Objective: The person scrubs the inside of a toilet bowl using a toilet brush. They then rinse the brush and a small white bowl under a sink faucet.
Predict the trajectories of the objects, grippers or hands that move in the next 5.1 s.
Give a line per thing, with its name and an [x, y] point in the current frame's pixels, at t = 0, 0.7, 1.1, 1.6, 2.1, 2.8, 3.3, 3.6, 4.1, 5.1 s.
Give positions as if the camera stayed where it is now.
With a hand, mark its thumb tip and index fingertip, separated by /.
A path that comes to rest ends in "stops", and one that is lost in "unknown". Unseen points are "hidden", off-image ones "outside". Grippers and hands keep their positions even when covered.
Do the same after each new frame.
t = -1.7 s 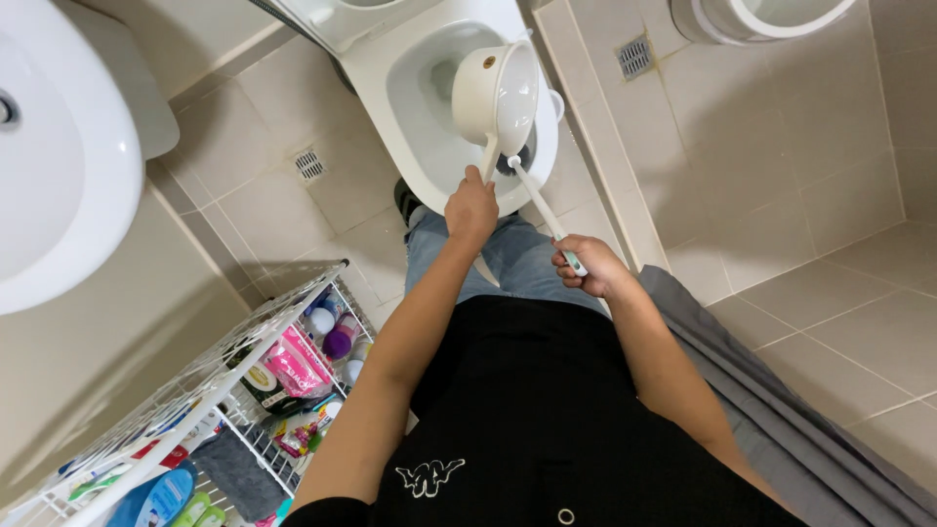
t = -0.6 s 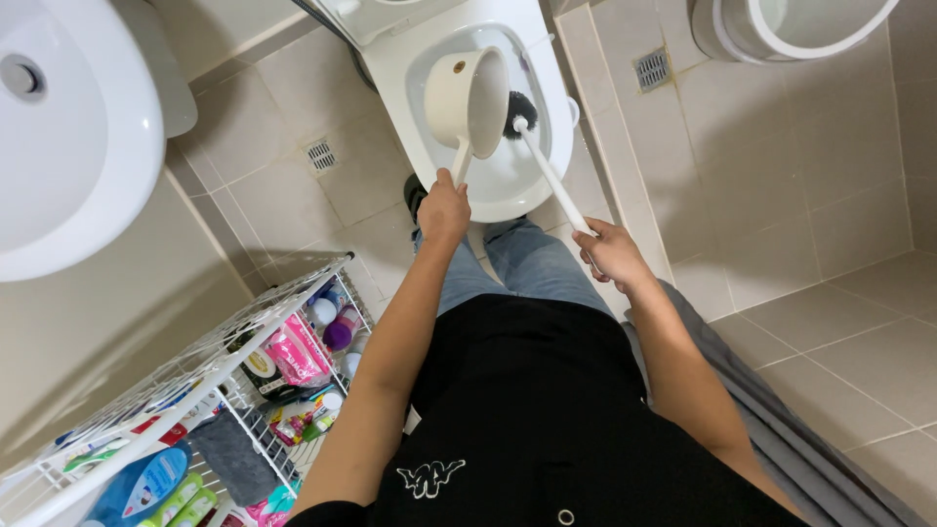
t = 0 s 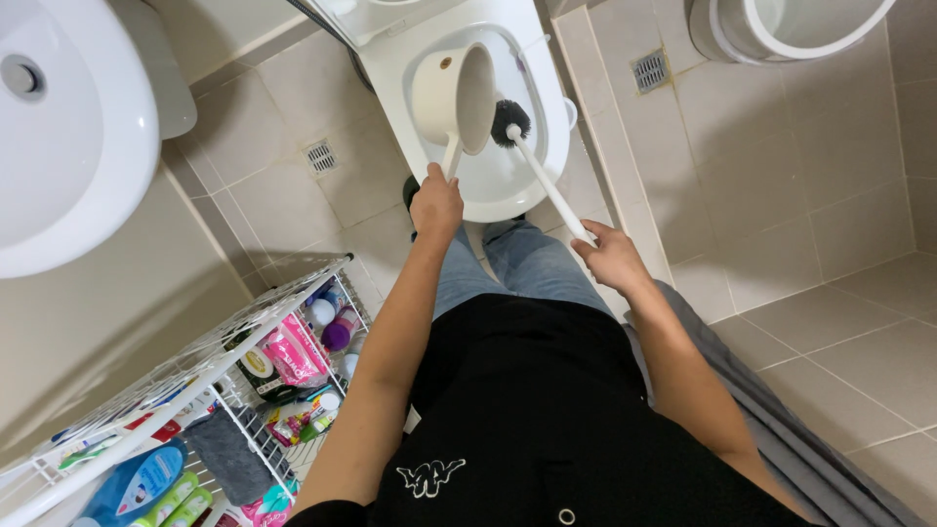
white plastic water dipper: [454, 101] [456, 105] [451, 108] [471, 125] [481, 130] [487, 126] [497, 109] [484, 107] [324, 133] outside
white toilet brush with black bristles: [542, 176] [544, 181] [566, 161] [640, 143] [598, 145] [575, 87] [574, 71] [523, 74] stops
left hand: [453, 178]/[439, 179] [453, 181]/[435, 176] [449, 190]/[437, 194] [469, 216]/[457, 217] [469, 226]/[457, 222] [472, 219]/[463, 216] [484, 206]/[475, 204] [474, 211]/[465, 210] [347, 274]/[335, 266] [125, 291]/[134, 283]
right hand: [581, 244]/[583, 228] [586, 244]/[586, 223] [608, 239]/[608, 220] [634, 253]/[639, 232] [581, 204]/[587, 194] [559, 130]/[567, 126] [562, 98]/[585, 89] [582, 126]/[595, 111] [331, 192]/[329, 163] [62, 206]/[45, 196]

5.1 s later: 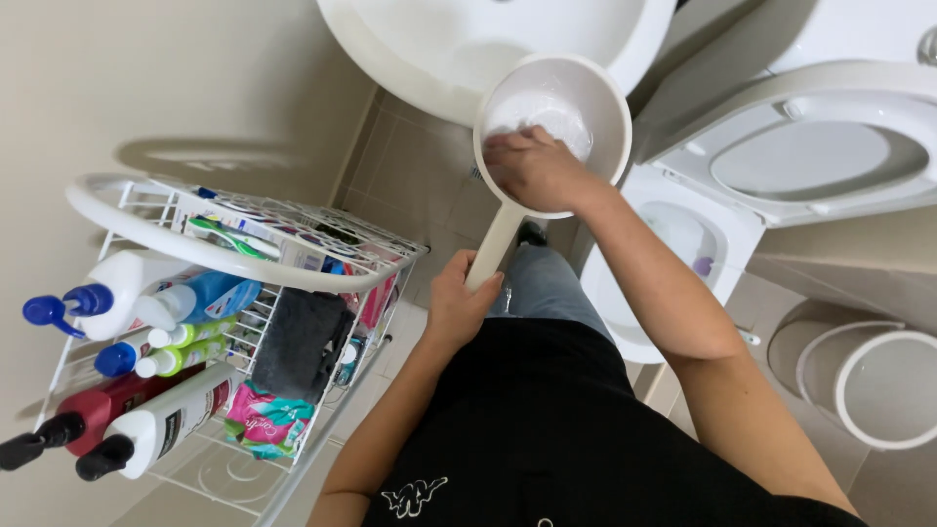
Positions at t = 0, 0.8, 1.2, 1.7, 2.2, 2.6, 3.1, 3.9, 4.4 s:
white plastic water dipper: [550, 129] outside outside outside outside outside outside outside outside
left hand: [505, 277]/[489, 266] [514, 134]/[493, 133] [503, 128]/[484, 129] [478, 116]/[464, 117] [477, 111]/[461, 111] [475, 108]/[458, 103] [431, 101]/[419, 96] [419, 102]/[406, 99] [441, 105]/[430, 112]
right hand: [503, 184]/[486, 161] [520, 79]/[526, 84] [534, 45]/[537, 51] [510, 52]/[525, 66] [487, 61]/[489, 74] [484, 46]/[502, 59] outside outside [551, 10]/outside

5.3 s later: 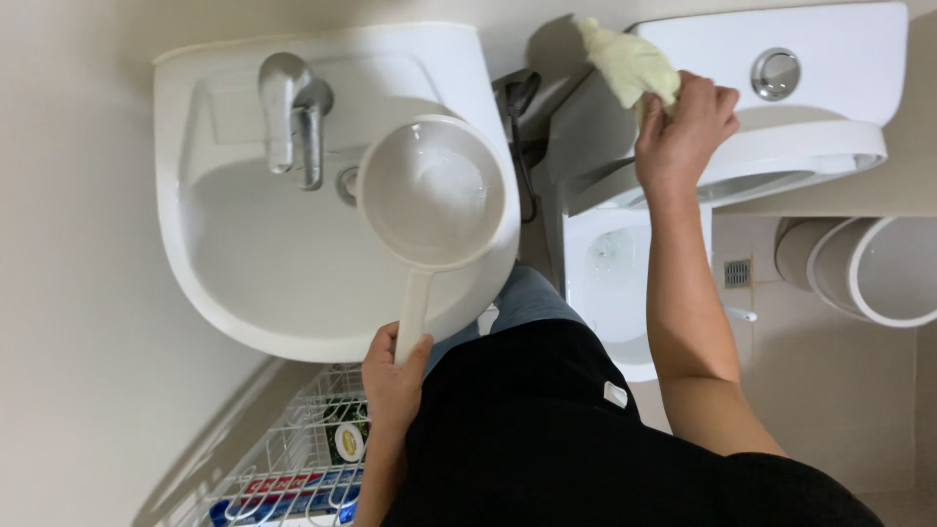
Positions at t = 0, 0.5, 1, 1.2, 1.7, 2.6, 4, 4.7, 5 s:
white plastic water dipper: [430, 196] [473, 190] [455, 198] [431, 211] [405, 235] [350, 260] [351, 250] stops
pale yellow cloth: [632, 64] [719, 52] [732, 67] stops
left hand: [424, 341]/[413, 327] [441, 348]/[426, 334] [455, 342]/[438, 334] [452, 347]/[436, 339] [456, 351]/[442, 348] [427, 351]/[419, 348] [378, 332]/[363, 329] [418, 347]/[408, 329] [439, 354]/[433, 333]
right hand: [657, 94]/[670, 78] [703, 97]/[719, 69] [452, 243]/[464, 240] [455, 227]/[466, 220] [419, 258]/[441, 260] [379, 151]/[357, 100] [388, 135]/[382, 100] [395, 97]/[386, 123] [396, 83]/[384, 92]

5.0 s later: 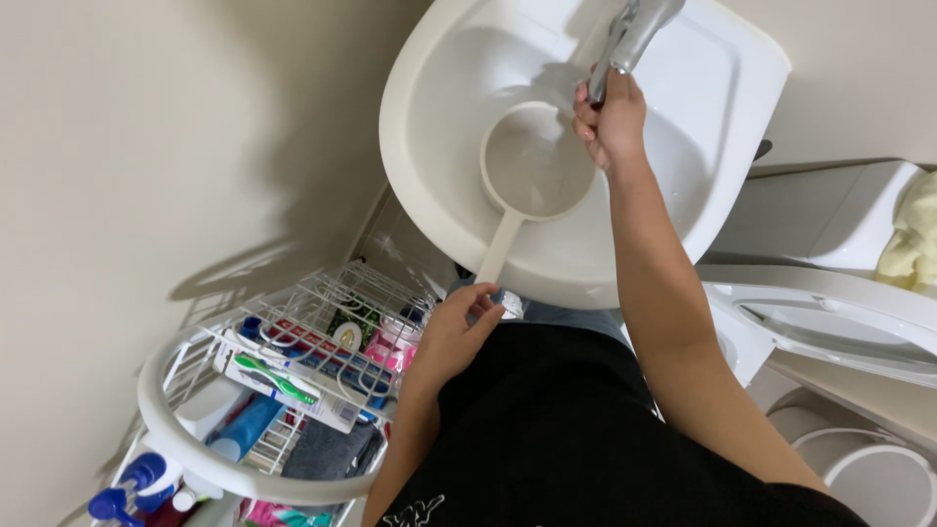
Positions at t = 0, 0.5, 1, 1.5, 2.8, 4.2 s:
left hand: [498, 312]/[497, 291] [493, 283]/[489, 264] [487, 283]/[484, 265] [489, 286]/[481, 261] [492, 297]/[492, 260] [489, 297]/[481, 266]
right hand: [614, 69]/[596, 70] [587, 129]/[588, 97] [547, 125]/[546, 119] [519, 197]/[524, 170] [511, 213]/[495, 192] [595, 126]/[592, 93]

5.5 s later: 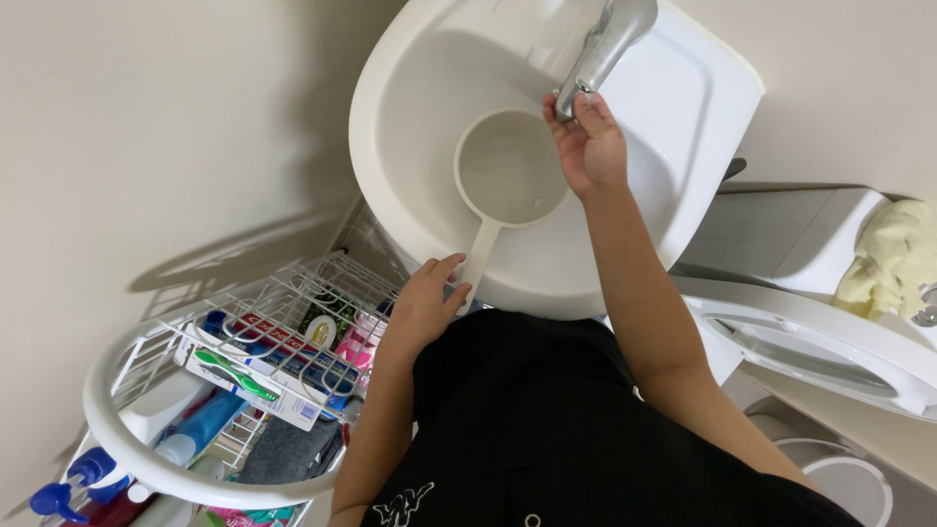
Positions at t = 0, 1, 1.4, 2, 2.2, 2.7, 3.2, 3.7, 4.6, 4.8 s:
left hand: [465, 288]/[462, 259] [465, 292]/[460, 265] [464, 291]/[460, 261] [459, 278]/[457, 250] [467, 271]/[465, 240] [477, 265]/[475, 231] [462, 273]/[474, 240] [466, 275]/[471, 243] stops
right hand: [584, 97]/[574, 90] [557, 130]/[556, 129] [606, 59]/[594, 21] [565, 67]/[550, 81] [569, 88]/[553, 63] [562, 55]/[566, 40] [591, 4]/[587, 15] [558, 82]/[575, 100] [588, 36]/[567, 62] outside/[589, 8]

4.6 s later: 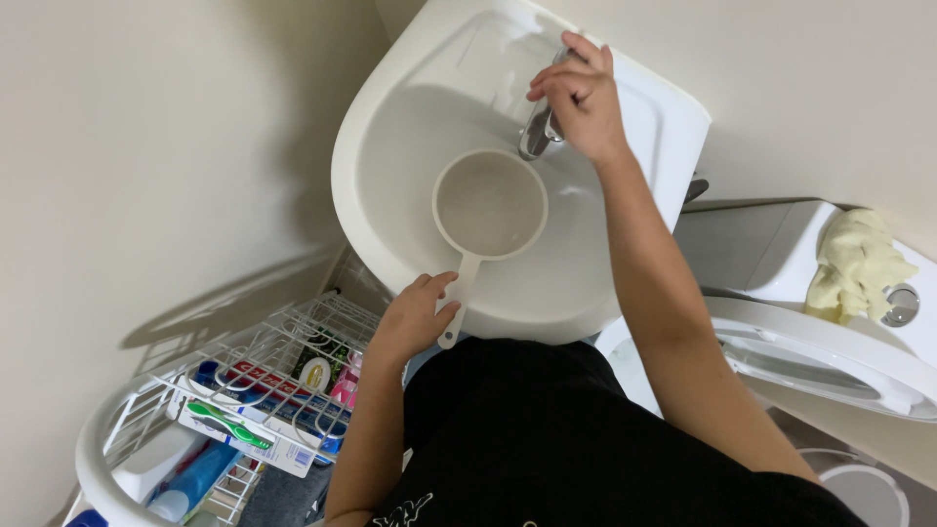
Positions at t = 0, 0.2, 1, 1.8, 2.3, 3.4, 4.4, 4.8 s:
left hand: [452, 308]/[453, 276] [452, 305]/[452, 275] [446, 310]/[444, 279] [453, 318]/[452, 287] [451, 318]/[450, 287] [453, 316]/[449, 288] [473, 323]/[465, 269] [469, 319]/[461, 269]
right hand: [551, 82]/[533, 105] [566, 44]/[551, 57] [564, 51]/[545, 49] [547, 91]/[543, 112] [535, 123]/[518, 93] [523, 178]/[513, 145] [488, 231]/[496, 230] [601, 147]/[592, 141]

